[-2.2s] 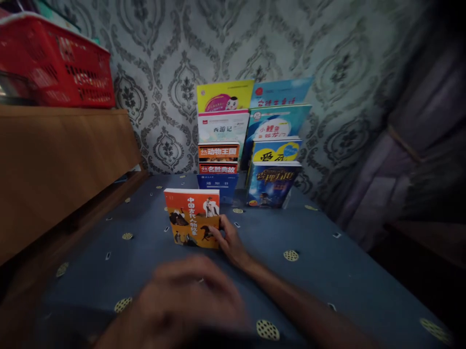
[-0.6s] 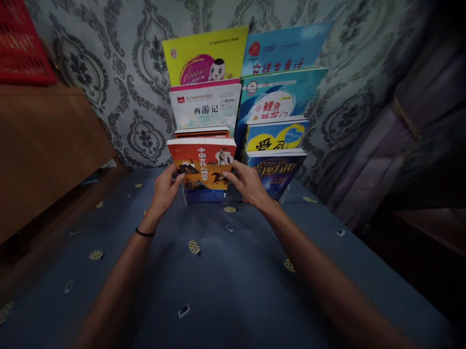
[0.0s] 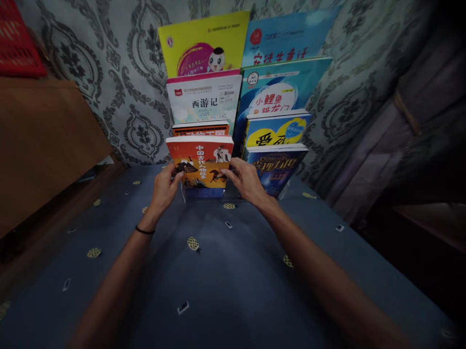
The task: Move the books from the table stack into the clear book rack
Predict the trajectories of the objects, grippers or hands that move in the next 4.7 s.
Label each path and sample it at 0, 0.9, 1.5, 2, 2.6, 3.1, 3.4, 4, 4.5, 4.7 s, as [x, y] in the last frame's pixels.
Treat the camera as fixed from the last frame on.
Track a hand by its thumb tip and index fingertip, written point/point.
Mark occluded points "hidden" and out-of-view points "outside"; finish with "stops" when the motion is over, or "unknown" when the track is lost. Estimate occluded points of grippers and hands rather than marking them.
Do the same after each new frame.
orange illustrated book: [202, 164] [205, 168] [205, 178] [206, 178] [204, 179] [206, 179] stops
left hand: [182, 172]/[184, 169] [185, 176]/[184, 178] [186, 180]/[185, 180] [185, 178]/[184, 172] [182, 177]/[185, 175] [181, 177]/[183, 173] [182, 177]/[182, 171] [181, 179]/[185, 177] [169, 178]/[178, 171] [178, 178]/[183, 175]
right hand: [220, 166]/[224, 172] [220, 172]/[226, 175] [222, 181]/[223, 180] unknown

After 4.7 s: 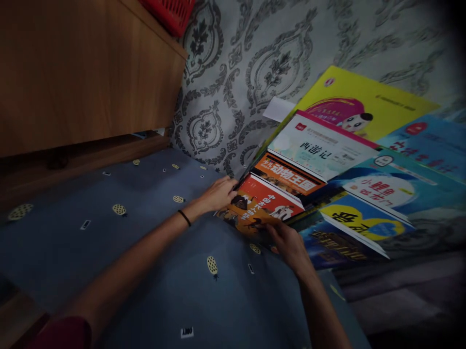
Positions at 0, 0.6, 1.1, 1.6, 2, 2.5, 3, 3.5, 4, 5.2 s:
left hand: [233, 192]/[237, 192] [235, 190]/[238, 194] [236, 191]/[240, 192] [235, 190]/[239, 191] [239, 188]/[245, 184] [238, 187]/[247, 186] [240, 187]/[248, 186] [237, 191]/[246, 184] [240, 186]/[252, 170] [239, 186]/[251, 173]
right hand: [267, 225]/[263, 227] [267, 223]/[264, 228] [266, 223]/[264, 229] [266, 222]/[265, 229] [272, 222]/[272, 225] [268, 218]/[267, 225] [269, 219]/[266, 225] [267, 225]/[265, 224] [291, 213]/[304, 201] [302, 209]/[302, 196]

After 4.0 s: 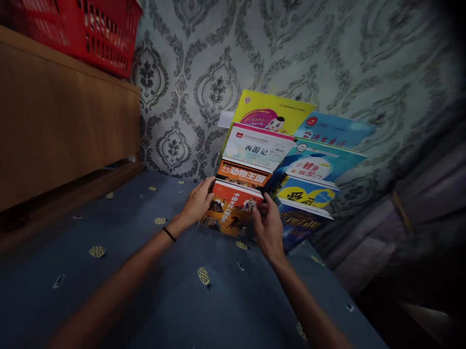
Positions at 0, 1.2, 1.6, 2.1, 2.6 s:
left hand: [210, 194]/[216, 178] [210, 194]/[216, 181] [207, 200]/[212, 187] [126, 262]/[134, 249] outside
right hand: [254, 207]/[262, 193] [260, 201]/[260, 190] [266, 208]/[268, 193] [198, 292]/[191, 280] [197, 309]/[188, 292]

